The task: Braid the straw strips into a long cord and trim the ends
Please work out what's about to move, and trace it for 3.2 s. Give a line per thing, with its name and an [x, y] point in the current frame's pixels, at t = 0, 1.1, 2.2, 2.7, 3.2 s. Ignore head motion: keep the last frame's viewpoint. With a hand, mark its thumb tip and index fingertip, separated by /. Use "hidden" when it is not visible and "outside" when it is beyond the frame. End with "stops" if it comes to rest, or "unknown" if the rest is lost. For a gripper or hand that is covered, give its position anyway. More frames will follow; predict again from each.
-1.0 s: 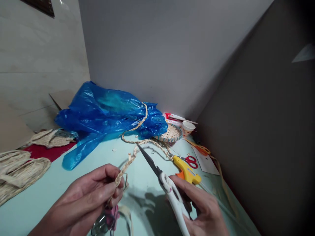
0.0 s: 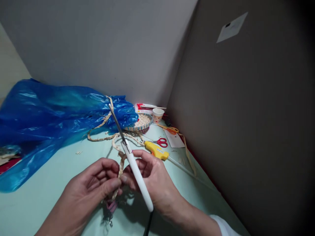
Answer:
large white-handled scissors: [128, 151] [132, 150] [118, 178] [123, 169] [128, 161]
braided straw cord: [122, 156] [119, 158] [84, 123] [83, 124] [88, 124]
pink binder clip: [111, 206] [115, 212] [76, 181] [54, 197] [46, 193]
left hand: [125, 176]/[120, 175] [123, 179]/[119, 178] [80, 146]/[75, 130] [66, 143]/[73, 138] [79, 143]/[79, 143]
right hand: [109, 192]/[123, 158] [113, 187]/[128, 159] [112, 205]/[126, 187] unknown

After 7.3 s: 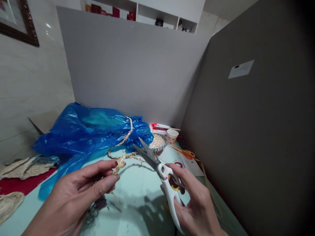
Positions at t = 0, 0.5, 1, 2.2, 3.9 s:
large white-handled scissors: [163, 171] [154, 182] [154, 186] [160, 174] [157, 186]
pink binder clip: [100, 204] [97, 205] [99, 212] [101, 211] [102, 226]
left hand: [119, 175]/[112, 162] [120, 174]/[116, 162] [124, 180]/[117, 167] [124, 174]/[123, 167] [124, 178]/[123, 166]
right hand: [174, 190]/[166, 168] [173, 201]/[159, 173] [175, 199]/[163, 172] [172, 189]/[162, 178] [178, 196]/[163, 172]

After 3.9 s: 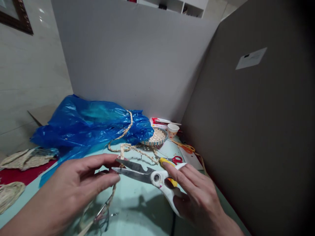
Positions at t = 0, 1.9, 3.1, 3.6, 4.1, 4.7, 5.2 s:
large white-handled scissors: [157, 178] [163, 163] [169, 161] [167, 163] [158, 172] [158, 174] [155, 178]
braided straw cord: [124, 148] [128, 152] [159, 165] hidden hidden [140, 144] [142, 145]
pink binder clip: [101, 216] [110, 218] hidden hidden hidden [97, 196] [98, 201]
left hand: [123, 170]/[122, 159] [125, 174]/[128, 162] unknown
right hand: [178, 188]/[163, 165] [163, 180]/[158, 167] [162, 203]/[162, 172] [156, 186]/[162, 167] [176, 189]/[162, 163] [178, 187]/[162, 163] [178, 190]/[160, 166]

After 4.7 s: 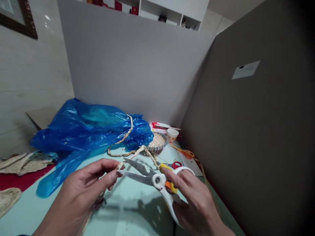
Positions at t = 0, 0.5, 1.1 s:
pink binder clip: [98, 203] [99, 209] [100, 217]
left hand: [122, 171]/[119, 164] [131, 181]/[126, 177] [131, 178]/[126, 174]

